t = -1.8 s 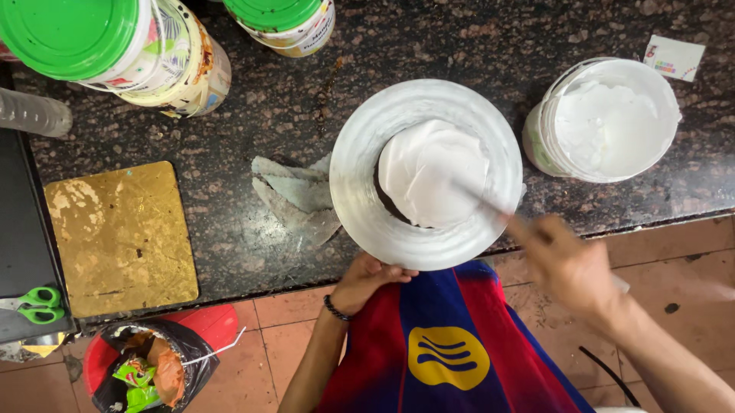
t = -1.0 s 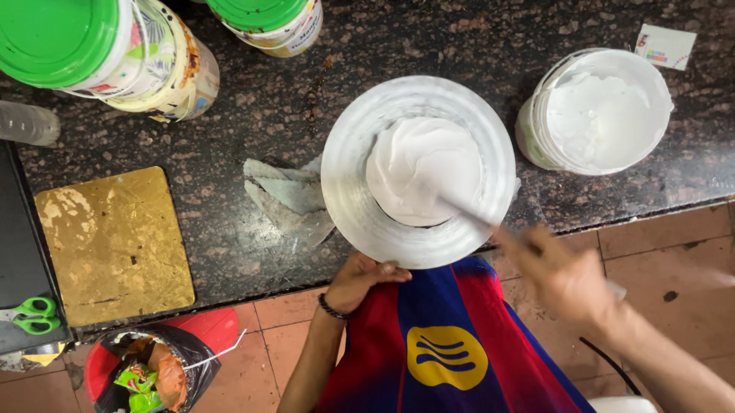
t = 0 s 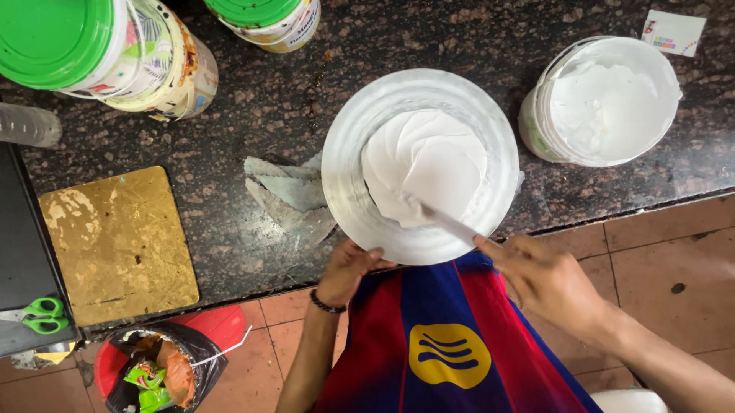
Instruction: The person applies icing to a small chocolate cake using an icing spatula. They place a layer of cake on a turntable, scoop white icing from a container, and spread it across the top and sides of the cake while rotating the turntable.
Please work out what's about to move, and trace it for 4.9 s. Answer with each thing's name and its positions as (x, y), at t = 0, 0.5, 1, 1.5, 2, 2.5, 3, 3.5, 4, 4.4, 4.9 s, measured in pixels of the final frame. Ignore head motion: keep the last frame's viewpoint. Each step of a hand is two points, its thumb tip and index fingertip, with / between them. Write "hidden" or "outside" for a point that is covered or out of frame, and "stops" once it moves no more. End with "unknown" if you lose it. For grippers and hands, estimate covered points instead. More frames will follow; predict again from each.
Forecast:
metal icing spatula with white handle: (480, 241) (492, 222) (520, 203) (495, 227) (486, 238) (493, 221) (499, 212) (507, 206) (505, 204) (483, 233) (497, 216)
left hand: (378, 251)/(386, 237) (391, 260)/(399, 250) (381, 254)/(388, 242) (378, 253)/(384, 237) (373, 243)/(378, 233) (377, 251)/(386, 241) (382, 258)/(388, 240) (365, 244)/(375, 231) (382, 255)/(393, 247) (381, 259)/(391, 250) (362, 242)/(368, 223)
right hand: (509, 258)/(485, 230) (521, 255)/(495, 227) (543, 246)/(525, 220) (526, 247)/(498, 225) (518, 252)/(495, 228) (517, 252)/(500, 236) (520, 244)/(502, 219) (523, 241)/(509, 214) (528, 239)/(506, 213) (516, 254)/(492, 228) (518, 246)/(503, 216)

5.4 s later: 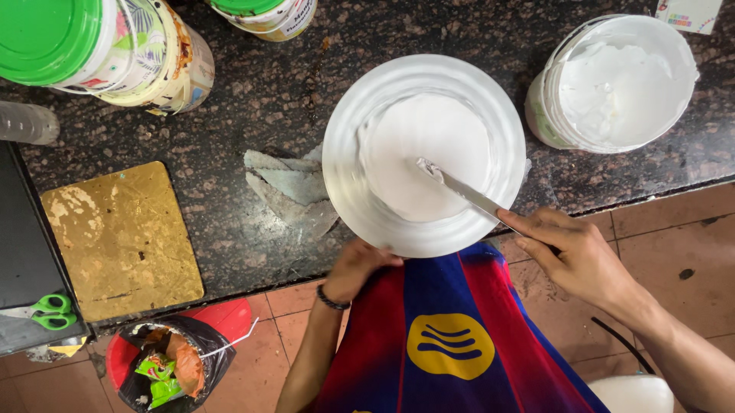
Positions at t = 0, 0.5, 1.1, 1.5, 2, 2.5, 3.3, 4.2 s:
metal icing spatula with white handle: (497, 212) (499, 210) (636, 143) (649, 209) (670, 197) (706, 159) (617, 178) (626, 201)
round silver cake turntable: (424, 156) (428, 155) (423, 160) (410, 147) stops
small chocolate cake with white icing: (426, 157) (429, 156) (432, 143) stops
open white icing bucket: (614, 85) (614, 85) (614, 85) (614, 85) (643, 75) (689, 81) (727, 71) (725, 74)
left hand: (385, 247)/(391, 233) (401, 266)/(408, 249) (407, 252)/(414, 239) (485, 260)/(476, 226) (546, 107)/(507, 102) (574, 113)/(549, 117) (592, 128)/(568, 122) (600, 133)/(576, 126)
right hand: (522, 243)/(504, 211) (522, 241)/(504, 208) (620, 185)/(627, 150) (660, 251)/(663, 219) (698, 214)/(675, 202) outside/(733, 153) (636, 189)/(615, 164) (648, 207)/(623, 184)

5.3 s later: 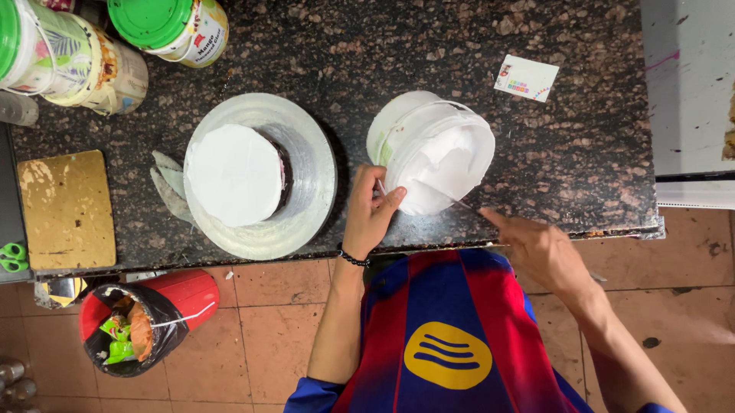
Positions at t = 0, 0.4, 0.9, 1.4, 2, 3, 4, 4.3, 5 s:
metal icing spatula with white handle: (482, 213) (470, 211) (491, 214) (467, 227) (480, 221) (501, 202) (286, 117) (235, 174) (258, 168)
round silver cake turntable: (261, 177) (261, 177) (261, 177) (261, 177) (261, 177) (261, 177) (254, 161) (253, 169) (251, 176)
open white icing bucket: (432, 153) (425, 150) (436, 157) (436, 153) (438, 156) (420, 127) stops
left hand: (404, 189)/(390, 181) (393, 182)/(385, 176) (417, 198)/(400, 185) (408, 187)/(395, 178) (413, 189)/(398, 179) (353, 226)/(367, 210) (267, 195)/(278, 192) (256, 183)/(272, 177) (248, 180)/(259, 167)
right hand: (496, 234)/(476, 210) (488, 232)/(471, 210) (533, 247)/(516, 217) (507, 248)/(477, 220) (506, 247)/(490, 220) (513, 206)/(494, 185) (283, 93)/(283, 104) (227, 177)/(231, 165) (243, 158)/(251, 156)

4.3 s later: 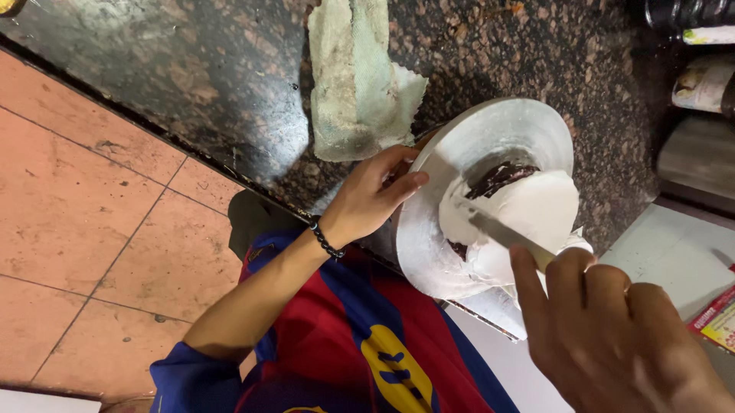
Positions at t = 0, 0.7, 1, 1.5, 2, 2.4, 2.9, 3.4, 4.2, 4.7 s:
metal icing spatula with white handle: (534, 250) (525, 241) (536, 232) (540, 225) (536, 233) (553, 221) (552, 198) (525, 247) (496, 320) (520, 310)
round silver cake turntable: (485, 198) (479, 206) (483, 208) (481, 205) (482, 211) (474, 214) (470, 208) (474, 205) (416, 108) (416, 108)
small chocolate cake with white icing: (513, 224) (505, 235) (510, 232) (507, 233) (506, 237) (499, 239) (492, 236) (500, 231) (463, 135) (463, 135)
open white icing bucket: (577, 248) (577, 248) (577, 248) (577, 248) (577, 248) (577, 248) (577, 248) (577, 248) (532, 241) (580, 312)
left hand: (428, 174)/(419, 158) (435, 170)/(427, 135) (432, 190)/(430, 162) (415, 220)/(406, 206) (425, 206)/(418, 177) (424, 203)/(416, 178) (403, 269)/(407, 244) (404, 205)/(398, 198) (482, 243)/(472, 205) (525, 303)/(544, 286)
right hand: (568, 289)/(547, 242) (587, 278)/(550, 239) (584, 281)/(551, 238) (623, 274)/(570, 237) (582, 280)/(554, 240) (591, 270)/(549, 235) (625, 253)/(588, 221) (630, 233)/(603, 200) (484, 346)/(499, 327) (519, 332)/(525, 309)

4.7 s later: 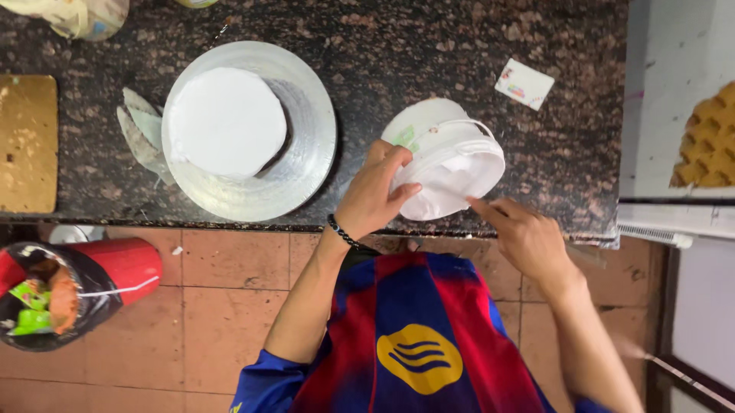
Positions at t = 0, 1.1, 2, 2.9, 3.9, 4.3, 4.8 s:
metal icing spatula with white handle: (477, 203) (472, 228) (455, 260) hidden (270, 106) (314, 93) (322, 114)
round silver cake turntable: (249, 132) (249, 132) (249, 132) (287, 137) (270, 137) (272, 133) (275, 133)
small chocolate cake with white icing: (227, 123) (227, 123) (227, 123) (256, 135) (233, 135) (239, 131) (242, 133)
open white icing bucket: (443, 158) (458, 160) (431, 153) (372, 145) stops
left hand: (418, 191)/(409, 164) (421, 203)/(409, 177) (402, 192)/(389, 180) (279, 212)/(288, 191) (273, 191)/(279, 193) (281, 201)/(293, 200) (274, 187)/(284, 185)
right hand: (507, 226)/(474, 199) (494, 258)/(476, 225) (464, 273)/(450, 249) unknown

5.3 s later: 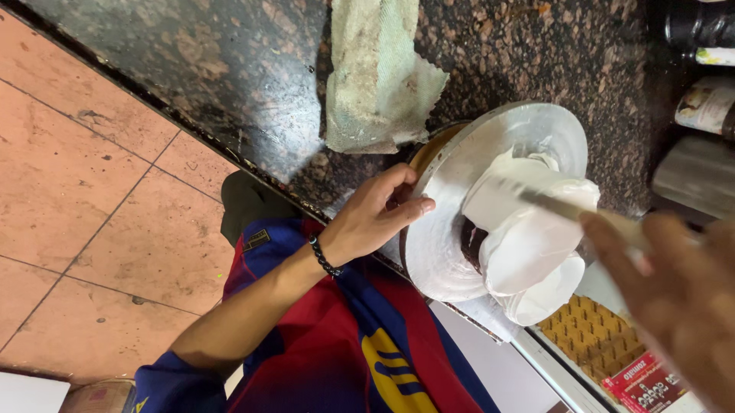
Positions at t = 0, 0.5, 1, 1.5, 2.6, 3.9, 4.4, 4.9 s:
metal icing spatula with white handle: (580, 216) (568, 234) (576, 234) (569, 230) (567, 236) (497, 309) (477, 332) (484, 352)
round silver cake turntable: (496, 202) (501, 201) (495, 202) (498, 205) (494, 204) (504, 172) stops
small chocolate cake with white icing: (529, 226) (532, 224) (525, 228) (526, 230) (526, 229) (566, 214) stops
open white icing bucket: (548, 295) (548, 295) (548, 295) (548, 295) (548, 295) (548, 295) (551, 312) (567, 345)
left hand: (432, 207)/(416, 197) (417, 267)/(417, 245) (418, 286)/(425, 260) (420, 232)/(413, 222) (414, 268)/(418, 244) (452, 299)/(456, 251) (505, 288)/(501, 269) (524, 319)/(532, 301)
right hand: (615, 284)/(576, 248) (614, 284)/(570, 241) (609, 293)/(565, 252) (624, 289)/(584, 247) (634, 266)/(601, 231) (480, 336)/(498, 318) (474, 349)/(473, 335) (474, 374)/(487, 355)

